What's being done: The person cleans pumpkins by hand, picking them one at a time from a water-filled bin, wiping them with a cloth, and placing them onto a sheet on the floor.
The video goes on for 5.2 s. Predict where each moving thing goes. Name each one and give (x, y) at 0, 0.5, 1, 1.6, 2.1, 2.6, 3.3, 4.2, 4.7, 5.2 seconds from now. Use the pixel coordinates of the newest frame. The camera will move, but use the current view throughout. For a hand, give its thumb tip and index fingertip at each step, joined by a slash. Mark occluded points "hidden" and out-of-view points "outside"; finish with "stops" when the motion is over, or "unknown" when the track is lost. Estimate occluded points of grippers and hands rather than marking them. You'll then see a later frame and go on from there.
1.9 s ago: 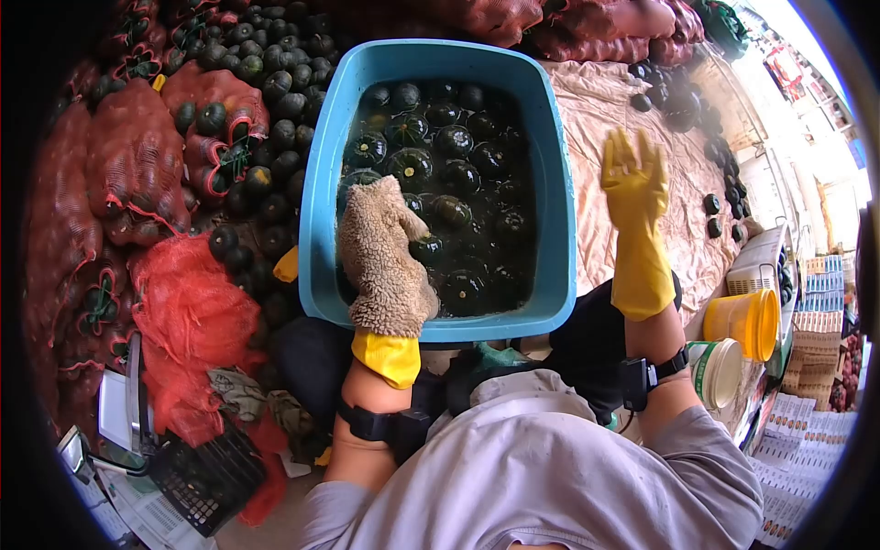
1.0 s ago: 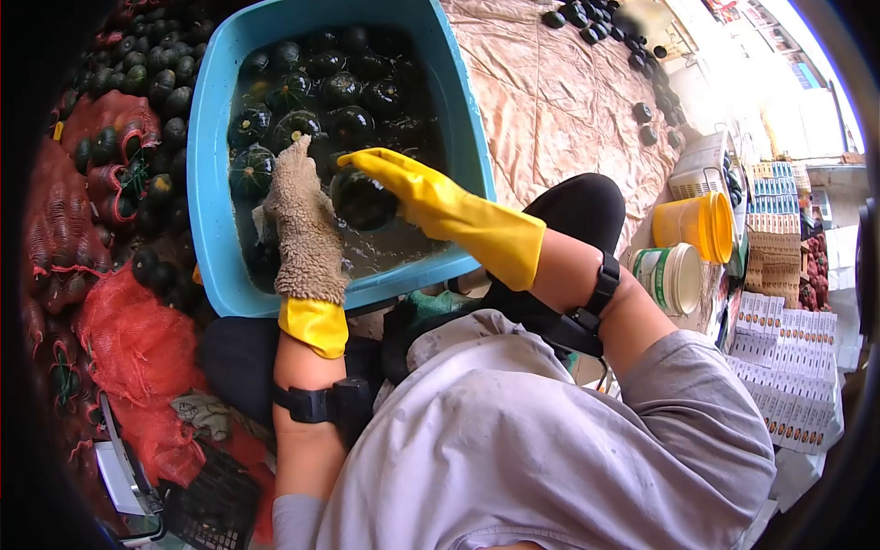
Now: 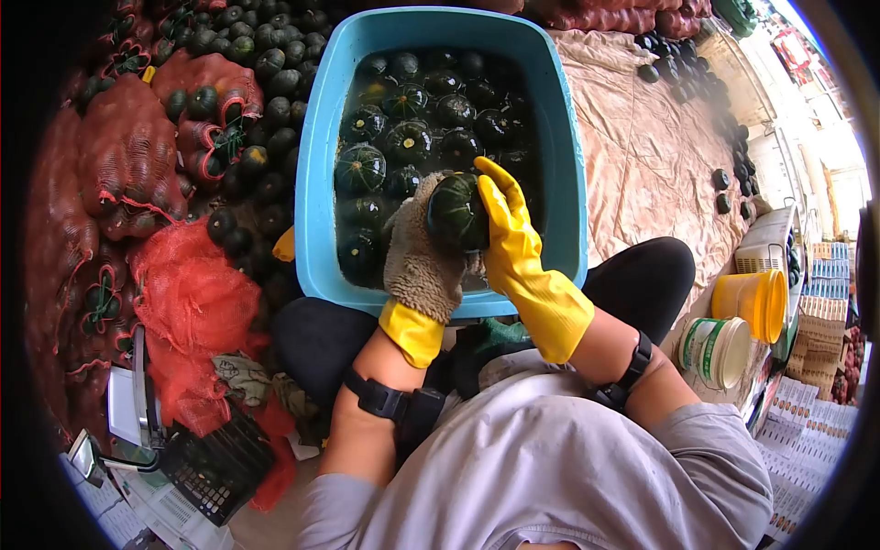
small dark green pumpkin: (458, 213) (467, 209) (473, 224) (510, 234) hidden hidden hidden hidden hidden hidden
left hand: (478, 225)/(459, 177) (455, 202)/(447, 177) (469, 202)/(458, 172) (405, 179)/(448, 183) (419, 178)/(448, 175) (461, 211)/(469, 199) (480, 233)/(468, 204) (391, 190)/(412, 177) (419, 182)/(433, 186) (438, 179)/(454, 178)
right hand: (473, 189)/(473, 168) (470, 217)/(476, 189) (462, 252)/(471, 183) (508, 223)/(506, 203) (686, 322)/(689, 321) (596, 418)/(594, 422) (589, 430)/(587, 436) (488, 271)/(487, 252) (455, 188)/(461, 167) (469, 202)/(473, 167)

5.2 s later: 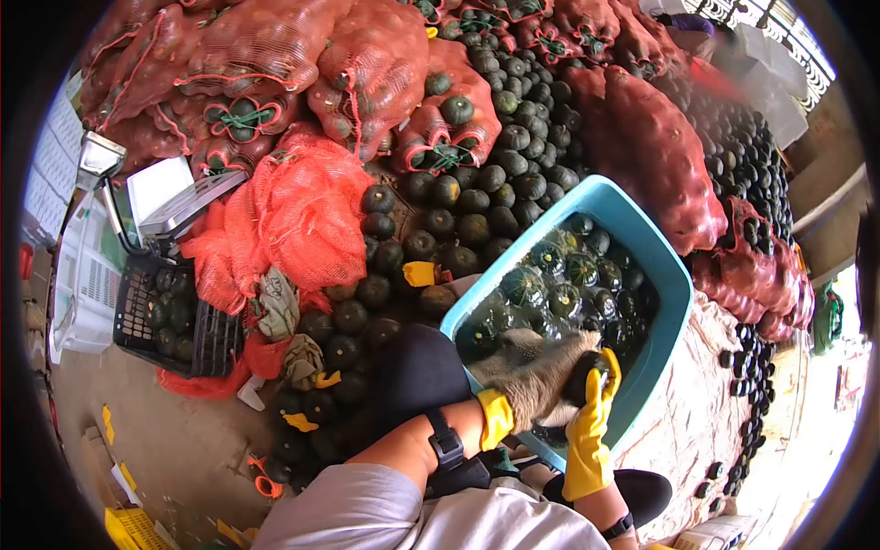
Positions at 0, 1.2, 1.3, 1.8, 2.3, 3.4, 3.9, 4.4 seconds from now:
small dark green pumpkin: (588, 377) (581, 382) (582, 372) (580, 368) (610, 398) hidden hidden hidden
small dark green pumpkin: hidden hidden hidden hidden hidden (560, 379) (575, 385) (588, 372)
left hand: (599, 349)/(605, 355) (591, 376)/(600, 343) (590, 369)/(592, 340) (587, 367)/(580, 354) (590, 334)/(588, 352) (532, 363)/(535, 346) (592, 347)/(600, 353) (596, 342)/(598, 355)
right hand: (593, 373)/(605, 353) (572, 392)/(593, 356) (591, 371)/(594, 364) (595, 366)/(613, 356) (651, 387)/(612, 370) (583, 370)/(589, 364) (577, 384)/(599, 362) (590, 369)/(609, 358)

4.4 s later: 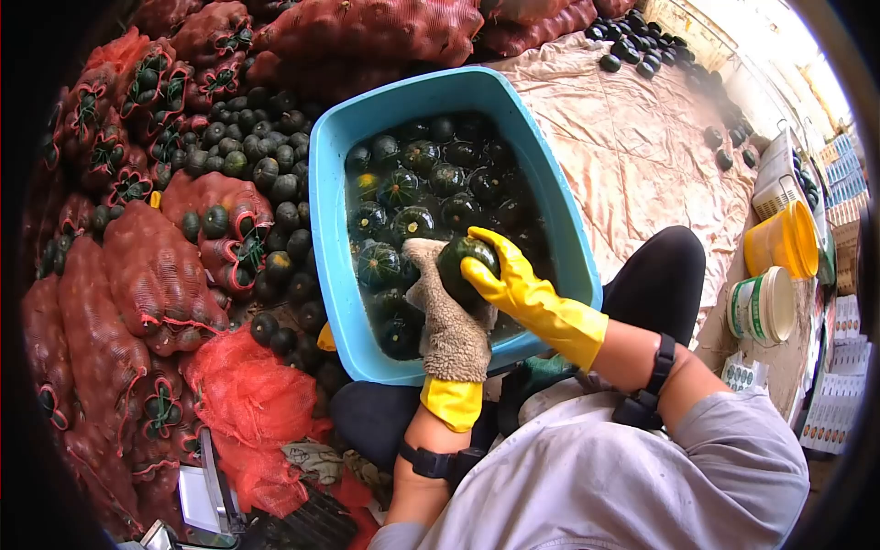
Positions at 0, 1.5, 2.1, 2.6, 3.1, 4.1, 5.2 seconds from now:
small dark green pumpkin: (467, 268) (485, 300) (638, 62) hidden hidden hidden hidden
small dark green pumpkin: hidden hidden (457, 290) (443, 295) (461, 256) (474, 291) (469, 265)
left hand: (431, 250)/(458, 244) (481, 268)/(479, 256) (345, 289)/(347, 271) (353, 276)/(359, 259) (477, 267)/(475, 245) (497, 293)/(467, 257) (443, 253)/(462, 249)
right hand: (463, 267)/(474, 229) (497, 266)/(473, 277) (585, 144)/(568, 123) (457, 314)/(433, 285) (445, 267)/(458, 234) (471, 295)/(465, 252) (459, 287)/(472, 246)

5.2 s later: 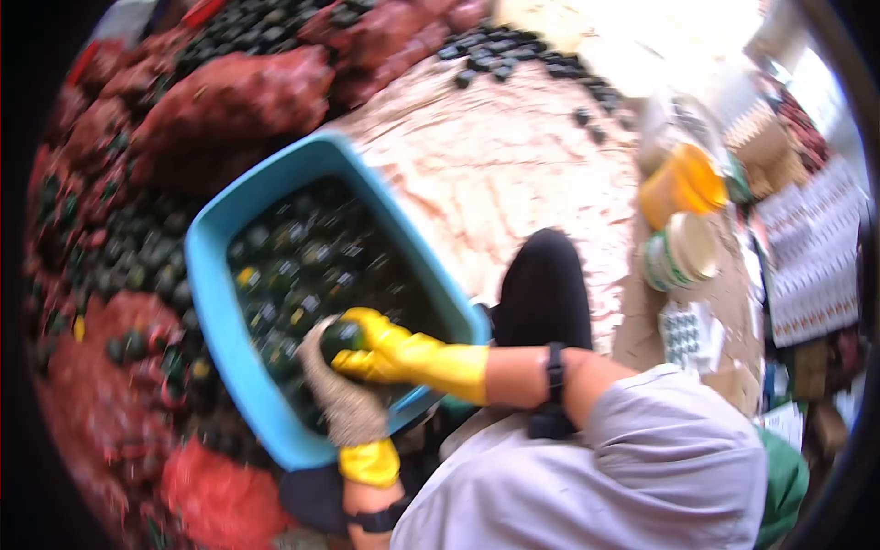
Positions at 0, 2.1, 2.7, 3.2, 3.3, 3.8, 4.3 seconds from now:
small dark green pumpkin: hidden (366, 351) (336, 327) (337, 349) (343, 364) (334, 368) (331, 358)
left hand: (314, 339)/(331, 329) (276, 357)/(278, 356) (362, 331)/(339, 321) (314, 333)/(325, 320) (334, 337)/(333, 327) (301, 347)/(312, 330) (306, 351)/(312, 337)
right hand: (342, 364)/(345, 320) (361, 352)/(349, 352) (327, 351)/(325, 317) (328, 344)/(319, 331) (328, 363)/(316, 348) (336, 381)/(315, 339) (344, 366)/(331, 330)

